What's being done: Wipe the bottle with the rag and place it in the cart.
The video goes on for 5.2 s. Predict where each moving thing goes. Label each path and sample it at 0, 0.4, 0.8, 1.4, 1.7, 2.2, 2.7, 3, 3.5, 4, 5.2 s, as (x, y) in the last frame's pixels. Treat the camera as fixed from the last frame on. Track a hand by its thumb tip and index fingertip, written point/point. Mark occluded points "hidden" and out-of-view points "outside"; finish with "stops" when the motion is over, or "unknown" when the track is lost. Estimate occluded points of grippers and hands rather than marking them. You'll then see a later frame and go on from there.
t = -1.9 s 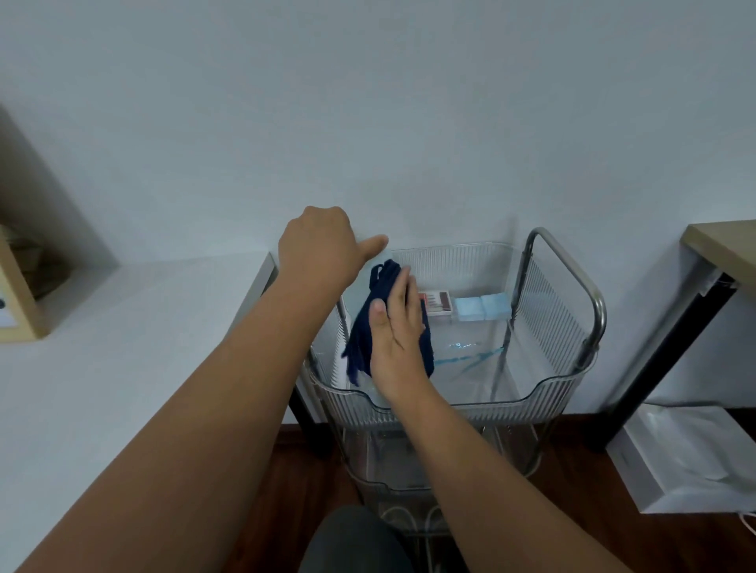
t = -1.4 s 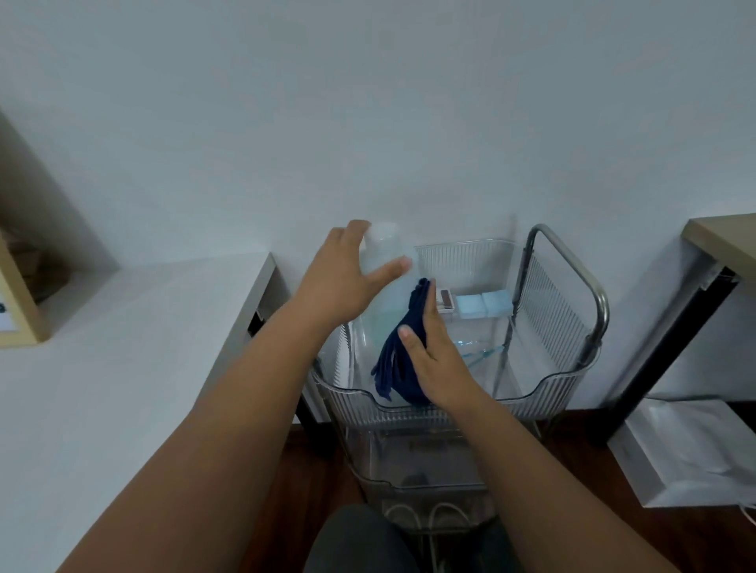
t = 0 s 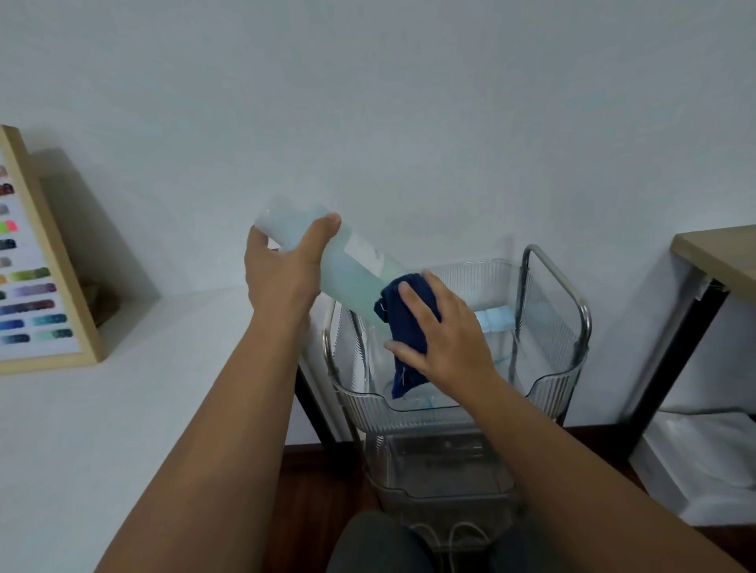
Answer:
translucent bottle of pale green liquid: (340, 262) (367, 256) (381, 246) (405, 231) (387, 267) (364, 237) (357, 243) (346, 243) (345, 246) (298, 249) (367, 257)
dark blue rag: (408, 325) (417, 328) (405, 379) (405, 297) (426, 305) (412, 331) (420, 349) (420, 312) (418, 342) (415, 313) (473, 334)
left hand: (337, 215)/(298, 213) (370, 189)/(338, 179) (391, 191)/(376, 145) (405, 148)/(359, 149) (402, 167)/(407, 179) (364, 155)/(328, 166) (350, 178)/(354, 162) (329, 178)/(302, 193) (320, 196)/(333, 160) (363, 239)/(332, 229) (410, 292)/(362, 266)
right hand: (386, 338)/(402, 280) (388, 345)/(430, 261) (367, 350)/(403, 269) (368, 264)/(443, 191) (386, 269)/(372, 230) (368, 343)/(425, 244) (375, 364)/(383, 271) (381, 337)/(425, 255) (376, 361)/(416, 271) (382, 323)/(434, 230) (469, 315)/(473, 320)

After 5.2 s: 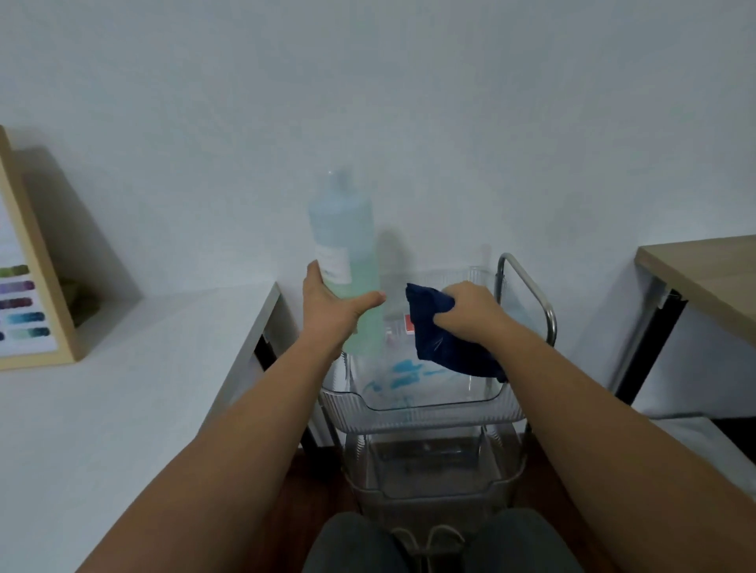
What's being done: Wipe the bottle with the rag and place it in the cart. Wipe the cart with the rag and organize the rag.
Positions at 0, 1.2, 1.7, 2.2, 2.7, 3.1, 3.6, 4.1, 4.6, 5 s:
translucent bottle of pale green liquid: (347, 260) (377, 281) (378, 270) (331, 261) (331, 268) (335, 269) (343, 280) (362, 283) (363, 300) (348, 300)
dark blue rag: (446, 336) (482, 274) (497, 374) (484, 373) (395, 376) (382, 376) (396, 393) (407, 392) (437, 393) (463, 377)
left hand: (387, 295)/(343, 269) (406, 308)/(366, 281) (403, 307)/(365, 276) (361, 293)/(318, 261) (361, 297)/(321, 258) (363, 300)/(324, 261) (366, 309)/(327, 275) (374, 315)/(329, 272) (387, 330)/(342, 297) (378, 316)/(334, 297)
right hand: (444, 317)/(447, 322) (497, 258)/(495, 264) (452, 358)/(450, 357) (456, 373)/(456, 374) (354, 366)/(361, 377) (344, 369)/(354, 362) (383, 411)/(371, 399) (402, 405)/(415, 405) (418, 400)/(424, 407) (430, 372)/(443, 369)

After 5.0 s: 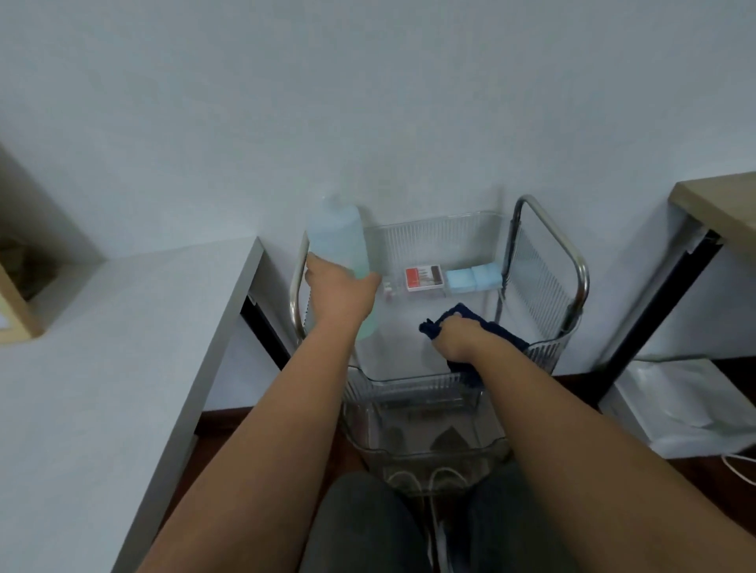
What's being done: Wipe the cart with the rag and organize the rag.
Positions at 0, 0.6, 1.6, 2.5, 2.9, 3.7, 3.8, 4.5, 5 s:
dark blue rag: (472, 337) (439, 341) (460, 325) (457, 317) (486, 318) (494, 330) (494, 328) (369, 383) (482, 370)
left hand: (378, 276)/(326, 254) (302, 260)/(300, 243) (301, 269)/(320, 252) (299, 265)/(315, 250) (299, 264)/(318, 255) (301, 268)/(320, 266) (301, 268)/(320, 265) (298, 266)/(312, 258) (300, 267)/(319, 257)
right hand: (437, 333)/(450, 328) (416, 351)/(405, 336) (430, 335)/(420, 318) (441, 335)/(417, 312) (457, 317)/(457, 314) (488, 346)/(451, 310) (485, 355)/(477, 314) (350, 363)/(348, 365) (479, 363)/(462, 367)

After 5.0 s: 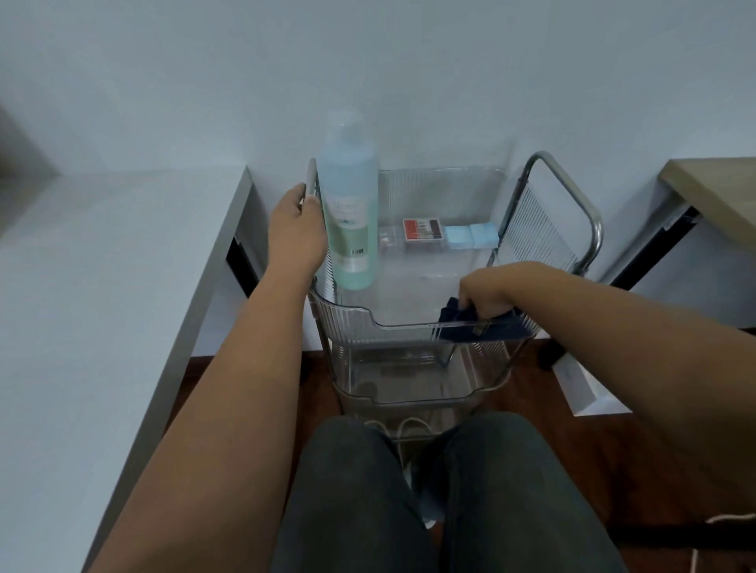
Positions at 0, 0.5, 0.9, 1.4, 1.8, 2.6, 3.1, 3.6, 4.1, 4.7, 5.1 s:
dark blue rag: (478, 323) (368, 330) (366, 320) (438, 288) (470, 291) (415, 327) (439, 322) (420, 331) (357, 317) (376, 204) (285, 242)
left hand: (309, 199)/(330, 190) (307, 197)/(326, 190) (308, 198)/(318, 186) (306, 198)/(313, 180) (308, 198)/(317, 182) (309, 199)/(304, 182) (305, 196)/(299, 181) (307, 196)/(301, 182) (308, 199)/(311, 186) (294, 170)/(330, 175) (157, 187)/(193, 188)
right hand: (478, 315)/(458, 319) (369, 314)/(356, 319) (366, 306)/(366, 303) (417, 284)/(420, 280) (455, 275)/(461, 271) (421, 310)/(423, 300) (455, 305)/(453, 294) (422, 321)/(412, 311) (349, 298)/(347, 299) (388, 103)/(350, 125) (285, 195)/(281, 198)

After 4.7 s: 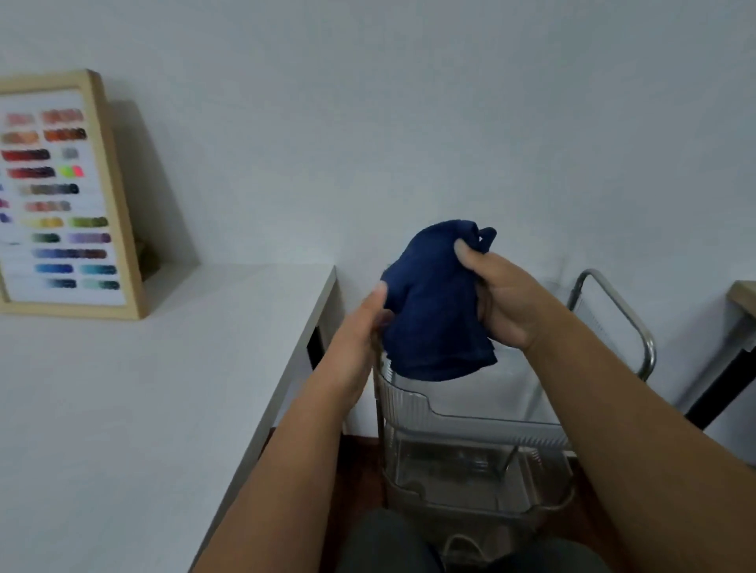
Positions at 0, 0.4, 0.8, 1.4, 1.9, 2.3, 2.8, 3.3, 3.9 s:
translucent bottle of pale green liquid: (418, 304) (418, 304) (418, 304) (418, 304) (418, 304) (418, 304) (418, 304) (417, 298) (419, 278)
dark blue rag: (437, 302) (357, 328) (254, 351) (189, 483) (180, 505) (88, 512) (88, 512) (88, 512) hidden
left hand: (383, 283)/(405, 284) (298, 292)/(317, 292) (158, 325)/(178, 323) outside (110, 556)/(106, 489) (156, 464)/(138, 396) (396, 272)/(373, 227) (427, 291)/(411, 224) (428, 272)/(413, 215)
right hand: (454, 242)/(425, 252) (376, 301)/(371, 301) (240, 349)/(240, 336) outside (139, 555)/(157, 473) (242, 436)/(245, 368) (422, 296)/(454, 243) (411, 321)/(434, 276) (415, 300)/(432, 259)

